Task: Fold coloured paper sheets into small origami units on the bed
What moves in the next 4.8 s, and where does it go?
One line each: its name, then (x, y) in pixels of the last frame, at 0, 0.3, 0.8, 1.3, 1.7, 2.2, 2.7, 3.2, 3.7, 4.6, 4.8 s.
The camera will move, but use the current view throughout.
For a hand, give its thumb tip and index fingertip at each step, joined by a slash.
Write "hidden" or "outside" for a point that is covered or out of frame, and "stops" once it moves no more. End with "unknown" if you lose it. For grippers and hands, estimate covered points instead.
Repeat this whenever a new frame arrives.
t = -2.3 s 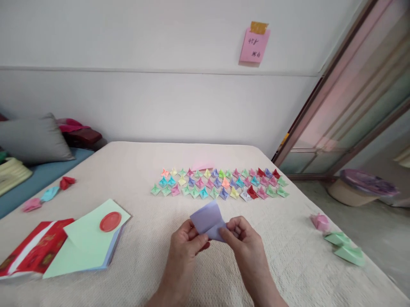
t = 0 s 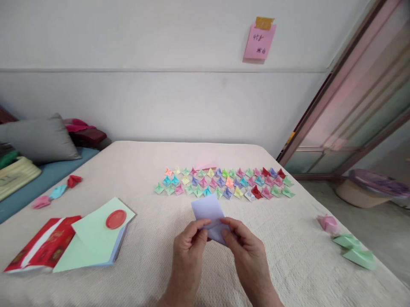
lavender origami paper: (210, 216) (209, 216) (208, 218) (213, 220) (185, 203) (218, 230) (219, 225) (226, 220) (230, 219) (219, 226) (218, 228)
left hand: (208, 229)/(212, 223) (209, 230)/(209, 223) (210, 233)/(207, 228) (215, 238)/(212, 233) (188, 215)/(183, 209) (214, 235)/(204, 213) (213, 227)/(215, 240) (232, 250)/(230, 262) (212, 233)/(212, 227) (200, 230)/(207, 229) (202, 229)/(204, 227)
right hand: (223, 229)/(220, 221) (222, 230)/(220, 222) (220, 227)/(224, 215) (217, 247)/(212, 231) (233, 236)/(232, 226) (223, 237)/(231, 247) (223, 232)/(230, 244) (230, 230)/(241, 242) (234, 224)/(241, 236) (237, 249)/(223, 243) (235, 250)/(219, 246)

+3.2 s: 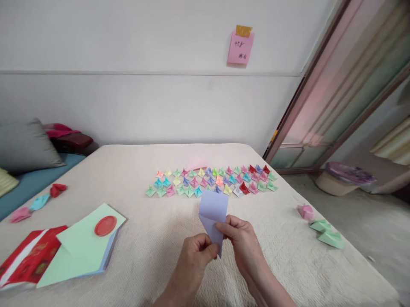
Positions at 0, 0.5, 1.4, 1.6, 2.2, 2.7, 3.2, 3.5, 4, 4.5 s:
lavender origami paper: (213, 217) (216, 215) (206, 222) (205, 224) (202, 223) (207, 222) stops
left hand: (219, 244)/(217, 255) (201, 229)/(201, 224) (188, 228)/(195, 226) (190, 226)/(192, 224) (197, 235)/(205, 233) (207, 241)/(210, 240) (207, 240)/(206, 240) (206, 238)/(206, 240) (209, 242)/(205, 236) (207, 240)/(203, 234)
right hand: (217, 225)/(226, 235) (220, 219)/(226, 230) (223, 241)/(209, 237) (222, 243)/(207, 241) (215, 237)/(211, 240) (216, 228)/(220, 237) (216, 226)/(226, 234) (216, 224)/(226, 232) stops

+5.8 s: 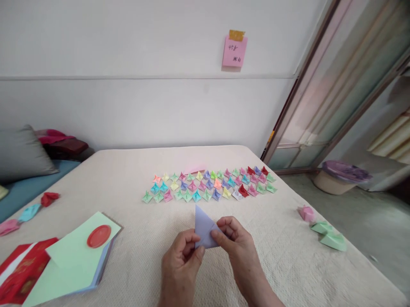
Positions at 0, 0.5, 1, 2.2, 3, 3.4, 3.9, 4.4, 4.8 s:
lavender origami paper: (205, 229) (205, 230) (206, 232) (205, 235) (199, 230) (217, 250) (217, 245) (203, 234) (208, 235)
left hand: (204, 246)/(200, 240) (203, 248)/(204, 245) (205, 248)/(206, 248) (200, 246)/(204, 249) (192, 238)/(190, 232) (199, 256)/(207, 248) (199, 241)/(201, 247) (202, 240)/(199, 254) (202, 242)/(202, 251)
right hand: (212, 229)/(219, 227) (211, 231)/(215, 233) (211, 235)/(216, 239) (214, 256)/(215, 250) (221, 228)/(219, 232) (227, 229)/(216, 237) (219, 242)/(220, 234) (221, 241)/(221, 228) (226, 241)/(225, 238)

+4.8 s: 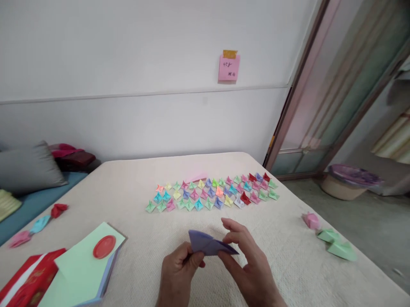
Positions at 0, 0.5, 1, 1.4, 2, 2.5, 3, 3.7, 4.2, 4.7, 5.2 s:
lavender origami paper: (209, 244) (203, 247) (213, 250) (217, 258) (206, 280) (211, 267) (203, 259) (198, 244) (200, 248) (201, 253) (198, 252)
left hand: (203, 251)/(203, 260) (202, 251)/(202, 255) (211, 261)/(208, 267) (217, 275)/(213, 271) (205, 254)/(198, 268) (209, 279)/(210, 270) (210, 270)/(211, 276) (203, 249)/(205, 258) unknown
right hand: (225, 249)/(225, 246) (228, 252)/(224, 251) (221, 259)/(217, 252) (217, 264)/(229, 274) (213, 286)/(223, 287) (217, 275)/(227, 277) (226, 270)/(222, 273) (204, 253)/(207, 262) (238, 230)/(239, 237) (227, 256)/(220, 252) (222, 262)/(212, 258)

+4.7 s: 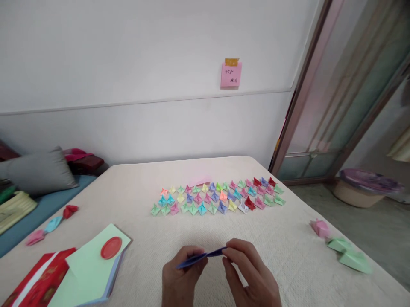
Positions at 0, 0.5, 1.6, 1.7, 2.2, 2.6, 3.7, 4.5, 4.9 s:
lavender origami paper: (204, 256) (200, 255) (200, 255) (201, 254) (207, 260) (207, 271) (210, 268) (210, 266) (209, 265)
left hand: (206, 256)/(203, 252) (202, 252)/(199, 248) (203, 253)/(202, 250) (204, 253)/(202, 250) (203, 261)/(210, 251) (200, 276)/(205, 248) (198, 260)/(200, 263) (199, 257)/(198, 248) (197, 256)/(196, 246)
right hand: (229, 259)/(222, 255) (224, 265)/(214, 261) (223, 264)/(213, 259) (221, 264)/(214, 258) (218, 261)/(211, 266) (215, 279)/(215, 286) (223, 299)/(207, 276) (212, 277)/(209, 264) (211, 270)/(207, 270)

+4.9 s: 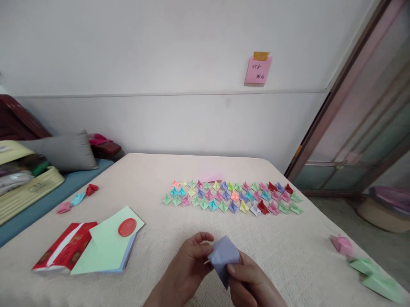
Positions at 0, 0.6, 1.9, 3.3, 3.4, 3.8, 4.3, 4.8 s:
lavender origami paper: (224, 258) (222, 258) (221, 246) (217, 247) (217, 247) (219, 249) (212, 252) (211, 257)
left hand: (212, 248)/(211, 239) (211, 250)/(209, 238) (215, 251)/(199, 220) (222, 255)/(222, 245) (221, 251)/(224, 245) (217, 245)/(216, 245) (209, 249)/(209, 237) (201, 252)/(210, 245)
right hand: (228, 263)/(221, 263) (226, 264)/(218, 269) (229, 249)/(239, 251) (226, 249)/(226, 255) (228, 246)/(228, 256) (229, 243)/(232, 245) (222, 257)/(221, 255) (223, 263)/(217, 260)

